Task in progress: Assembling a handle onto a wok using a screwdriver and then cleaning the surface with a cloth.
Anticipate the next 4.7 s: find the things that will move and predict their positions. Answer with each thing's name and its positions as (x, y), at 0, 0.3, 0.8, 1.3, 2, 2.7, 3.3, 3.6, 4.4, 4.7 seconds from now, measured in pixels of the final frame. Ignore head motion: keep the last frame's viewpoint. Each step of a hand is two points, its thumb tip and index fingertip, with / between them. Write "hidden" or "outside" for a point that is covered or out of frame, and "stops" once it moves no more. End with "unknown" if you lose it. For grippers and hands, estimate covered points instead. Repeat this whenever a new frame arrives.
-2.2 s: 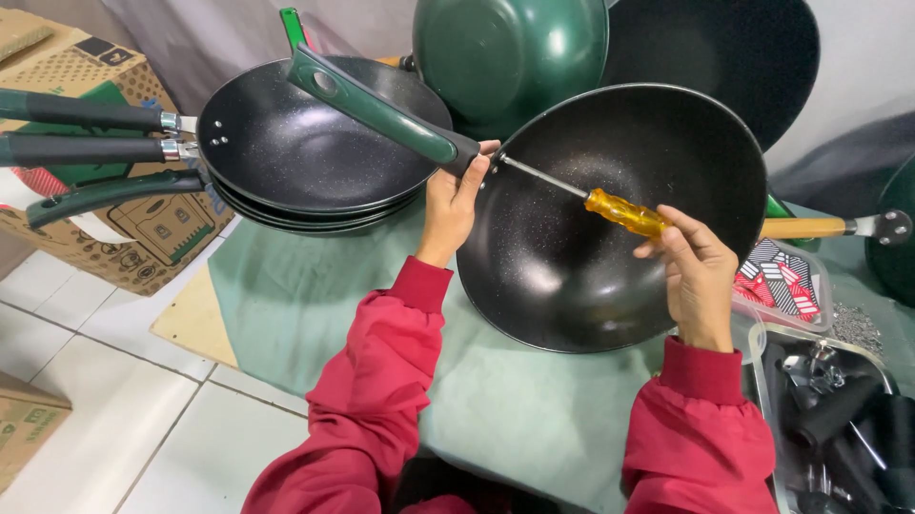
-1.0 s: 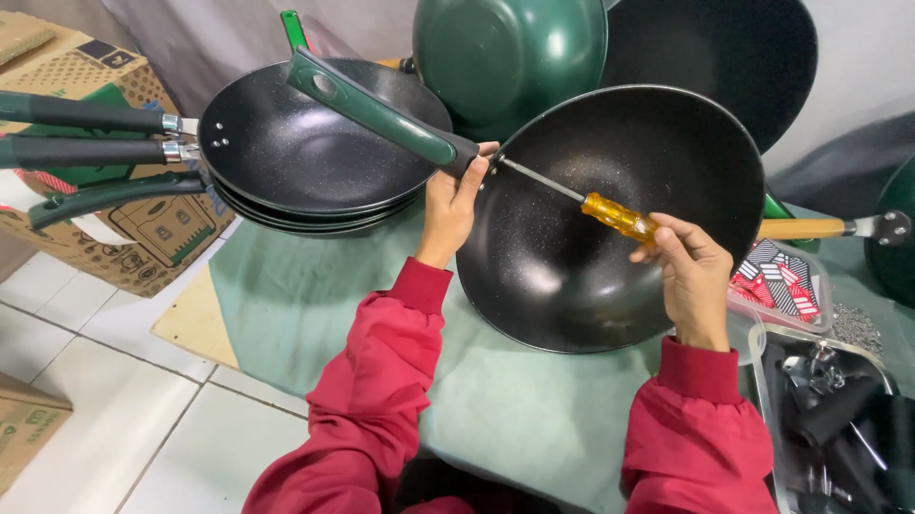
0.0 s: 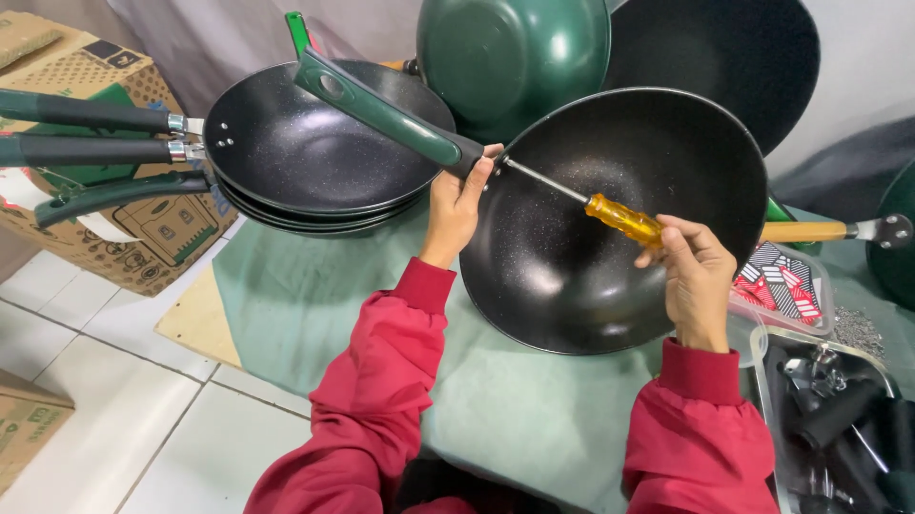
right hand: (665, 228)/(662, 213) (656, 234)/(660, 211) (656, 234)/(658, 212) (662, 232)/(661, 212) (655, 230)/(652, 213) (647, 237)/(651, 214) (650, 237)/(651, 218) (647, 237)/(647, 216) (634, 248)/(645, 213) (642, 249)/(647, 213)

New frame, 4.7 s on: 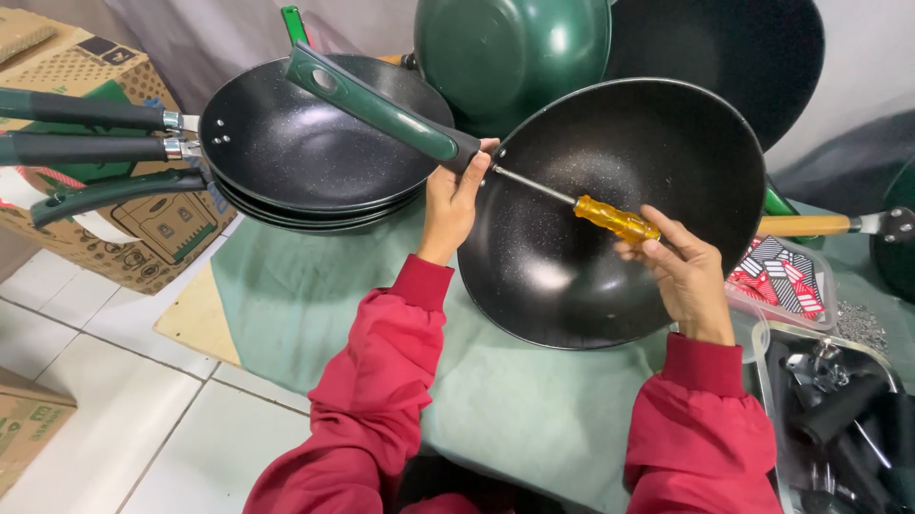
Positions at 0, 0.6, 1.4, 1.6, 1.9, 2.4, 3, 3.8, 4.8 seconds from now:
right hand: (641, 244)/(647, 208) (647, 239)/(653, 213) (648, 228)/(644, 218) (644, 237)/(647, 211) (647, 232)/(649, 213) (648, 229)/(646, 209) (661, 222)/(655, 210) (651, 229)/(655, 205) (647, 226)/(643, 209)

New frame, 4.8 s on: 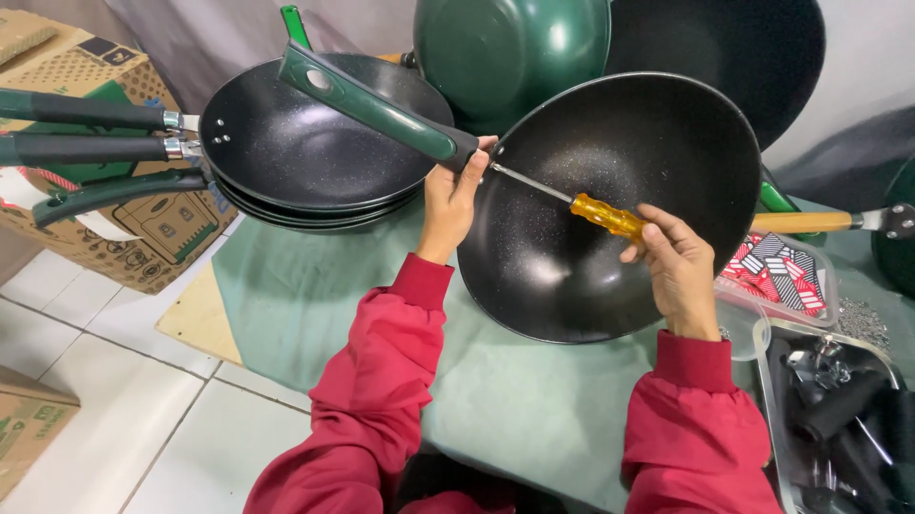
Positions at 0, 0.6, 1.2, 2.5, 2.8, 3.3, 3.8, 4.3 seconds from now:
right hand: (647, 225)/(643, 208) (646, 231)/(649, 205) (652, 223)/(643, 212) (664, 222)/(661, 203) (659, 227)/(666, 199) (656, 224)/(659, 199) (656, 221)/(653, 205) (658, 222)/(654, 205)

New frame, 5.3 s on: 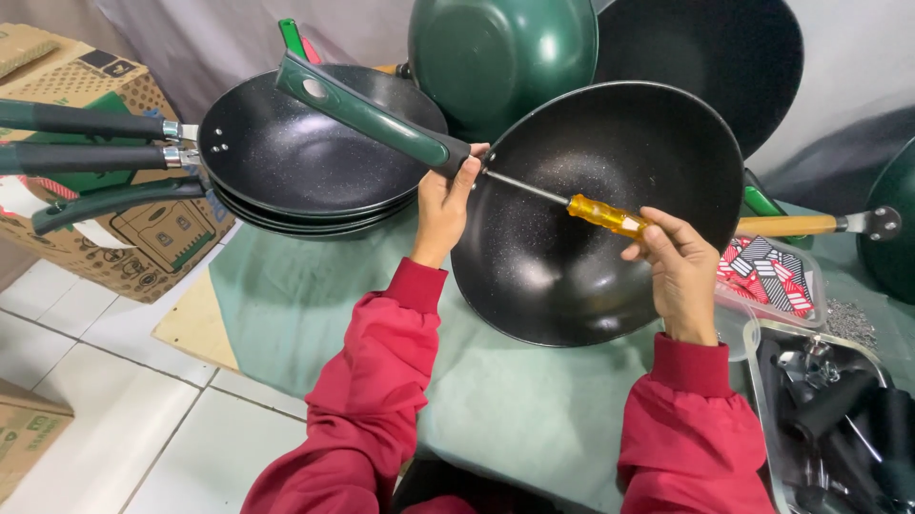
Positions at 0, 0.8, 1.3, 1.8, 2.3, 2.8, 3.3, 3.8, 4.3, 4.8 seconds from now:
right hand: (649, 226)/(648, 206) (647, 227)/(644, 207) (648, 228)/(647, 206) (642, 229)/(644, 206) (636, 232)/(640, 209) (632, 235)/(639, 209) (643, 227)/(644, 209) (642, 227)/(642, 209) (644, 225)/(639, 211) (638, 231)/(647, 205)

